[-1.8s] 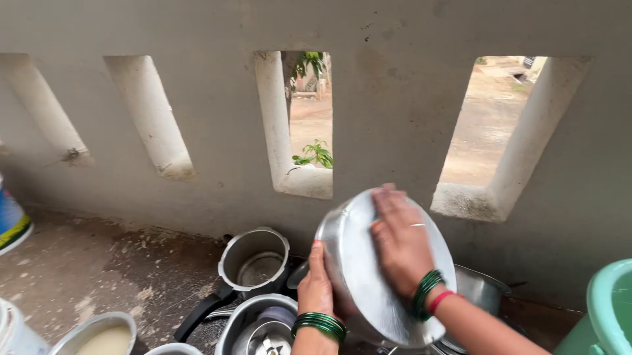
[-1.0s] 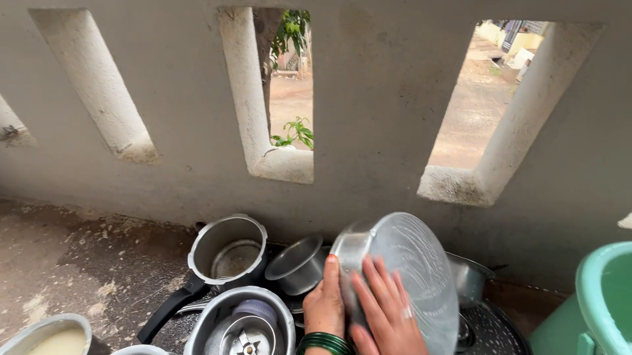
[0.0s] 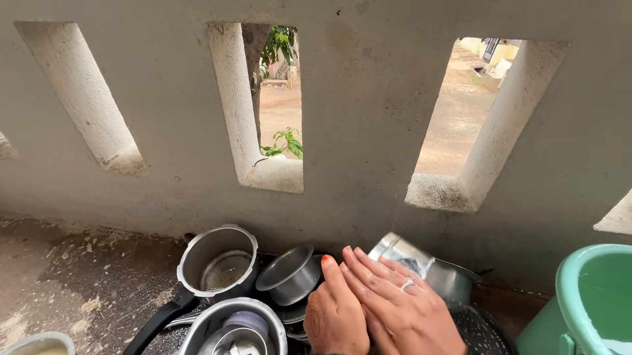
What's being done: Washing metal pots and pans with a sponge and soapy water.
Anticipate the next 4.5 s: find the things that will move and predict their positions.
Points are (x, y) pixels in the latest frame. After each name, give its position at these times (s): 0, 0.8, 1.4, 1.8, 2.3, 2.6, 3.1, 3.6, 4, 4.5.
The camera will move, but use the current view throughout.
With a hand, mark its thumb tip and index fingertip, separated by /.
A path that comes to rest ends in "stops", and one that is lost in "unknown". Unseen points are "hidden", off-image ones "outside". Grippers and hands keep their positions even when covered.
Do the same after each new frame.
large round steel pan: (393, 264) (392, 295) (381, 270) (366, 288) (379, 287) (390, 274) (363, 288) (385, 257) (382, 242) (398, 226)
dark scrub sponge: (407, 265) (402, 251) (365, 291) (373, 284) (385, 270) (417, 255) (433, 233) (446, 214) (469, 206) (437, 243)
left hand: (330, 257)/(357, 276) (343, 264)/(359, 279) (331, 239)/(339, 267) (330, 239)/(339, 266) (344, 234)/(345, 270) (344, 229)/(339, 271) (334, 229)/(331, 264) (304, 215)/(309, 263) (269, 214)/(275, 263) (313, 255)/(364, 270)
right hand: (371, 290)/(355, 256) (406, 238)/(395, 220) (378, 287)/(351, 240) (354, 245)/(358, 243) (366, 225)/(370, 228) (401, 216)/(384, 224) (353, 258)/(350, 244) (433, 193)/(418, 205) (434, 191)/(416, 202) (483, 188)/(455, 183)

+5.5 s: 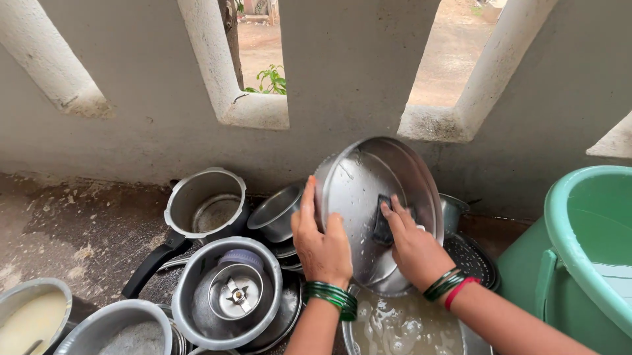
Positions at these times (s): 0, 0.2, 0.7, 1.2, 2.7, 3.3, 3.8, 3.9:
large round steel pan: (377, 215) (364, 213) (364, 216) (352, 216) (372, 239) (368, 231) (359, 229) (361, 232)
dark scrub sponge: (386, 221) (399, 196) hidden hidden (359, 312) (338, 293) (338, 294) (337, 302)
left hand: (333, 214)/(309, 178) (322, 208)/(306, 167) (326, 208)/(316, 174) (318, 212)/(302, 178) (331, 214)/(328, 184) (329, 210)/(320, 181) (322, 212)/(314, 185) (321, 212)/(313, 186)
right hand: (393, 251)/(389, 208) (406, 230)/(381, 211) (382, 314)/(339, 281) (335, 304)/(320, 269) (385, 313)/(356, 290) (357, 323)/(323, 275) (352, 322)/(323, 284) (352, 322)/(325, 284)

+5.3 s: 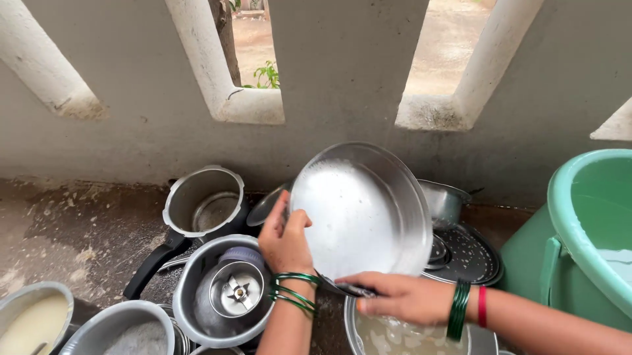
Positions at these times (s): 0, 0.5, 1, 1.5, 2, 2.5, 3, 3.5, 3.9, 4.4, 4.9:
large round steel pan: (359, 215) (416, 258) (401, 265) (397, 268) (384, 261) (375, 265) (369, 232) (392, 235) (380, 231) (352, 227) (355, 208)
dark scrub sponge: (354, 289) (389, 218) (400, 237) (400, 240) (401, 243) (389, 263) (359, 289) (346, 202) (383, 205) (387, 234) (374, 191)
left hand: (302, 215)/(285, 193) (352, 237)/(348, 211) (352, 250)/(352, 211) (345, 239)/(346, 205) (344, 240)/(346, 196) (345, 235)/(357, 196) (338, 219)/(325, 184) (332, 223)/(324, 189) (324, 223)/(319, 190) (297, 218)/(297, 181) (314, 206)/(297, 167)
right hand: (366, 313)/(341, 282) (369, 242)/(387, 209) (396, 268)/(405, 222) (347, 268)/(349, 227) (375, 250)/(415, 250) (411, 299)/(408, 296) (356, 298)/(367, 291) (360, 238)/(346, 206) (368, 239)/(387, 194) (385, 291)/(400, 266) (352, 208)/(374, 188)

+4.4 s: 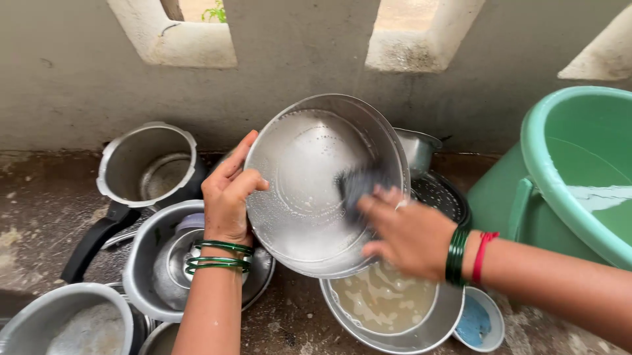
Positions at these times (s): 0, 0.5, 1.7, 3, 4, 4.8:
large round steel pan: (326, 185) (327, 164) (415, 192) (434, 183) stops
dark scrub sponge: (363, 192) (347, 145) hidden (488, 300) hidden (388, 236)
small shiny steel pot: (419, 150) (419, 150) (427, 149) (449, 156) stops
left hand: (260, 180)/(256, 135) (279, 163)/(254, 115) (375, 169)/(336, 170) (418, 282)/(409, 280) (358, 239)/(363, 241) (242, 160)/(243, 158)
right hand: (364, 254)/(377, 225) (323, 165)/(347, 142) (443, 132)/(443, 134) (493, 308)/(500, 302) unknown

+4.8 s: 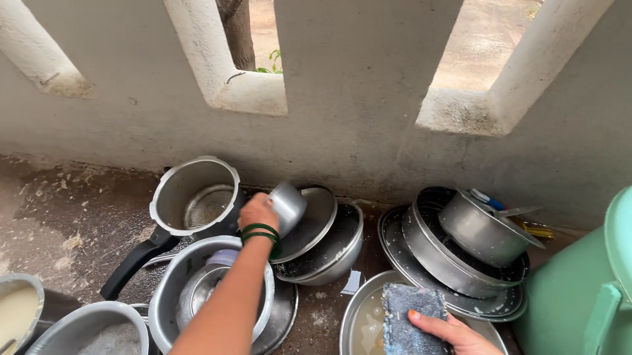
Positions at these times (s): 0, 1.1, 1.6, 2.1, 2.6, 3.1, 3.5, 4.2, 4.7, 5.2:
dark scrub sponge: (413, 318) (409, 291) (393, 336) hidden hidden hidden hidden hidden hidden (432, 247)
small aluminium pot with flat rim: (282, 208) (372, 286) (375, 295) (408, 299) (380, 266) (377, 298) (352, 272) (381, 296) (370, 308) (354, 262)
left hand: (269, 204)/(271, 201) (319, 272)/(350, 273) (335, 264)/(370, 293) (355, 243)/(385, 298) (352, 261)/(378, 286) (327, 243)/(360, 273) (307, 240)/(344, 266) (344, 244)/(348, 275) (330, 238)/(350, 268) (273, 256)/(307, 242)
right hand: (419, 308)/(409, 301) (409, 290)/(410, 251) outside/(356, 318) (372, 346)/(390, 297) (383, 275)/(390, 265) (374, 213)/(381, 224) (354, 227)/(367, 226) (393, 222)/(397, 222) (395, 276)/(369, 256) (436, 257)/(413, 235)

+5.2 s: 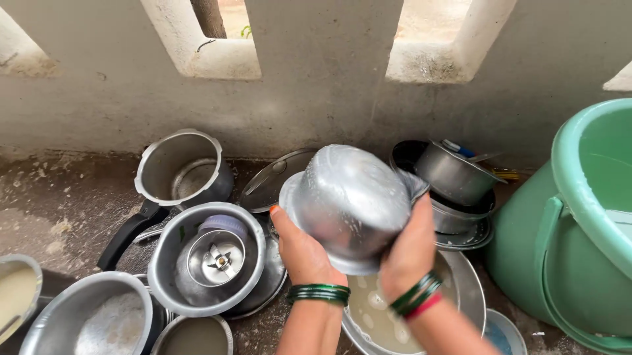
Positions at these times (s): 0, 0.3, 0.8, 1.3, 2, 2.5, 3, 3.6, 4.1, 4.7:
dark scrub sponge: (415, 185) (331, 213) hidden hidden (347, 268) (370, 170) (339, 252) (337, 221) (339, 242) (326, 260)
small aluminium pot with flat rim: (348, 207) (315, 193) (324, 200) (356, 237) (323, 210) (341, 262) (352, 216) (352, 227) (340, 220) (343, 208)
left hand: (274, 207)/(303, 197) (268, 192)/(302, 187) (308, 196)/(339, 198) (318, 200)/(338, 217) (284, 213)/(292, 200) (356, 209)/(335, 226) (332, 210)/(297, 178) (314, 239)/(314, 183) (307, 224)/(293, 186) (312, 220)/(297, 204)
right hand: (418, 192)/(398, 179) (339, 211)/(352, 165) (329, 211)/(336, 193) (350, 181)/(354, 175) (364, 235)/(344, 231) (399, 163)/(392, 179) (328, 263)/(329, 242) (346, 272)/(334, 225) (354, 253)/(339, 231) (349, 279)/(336, 246)

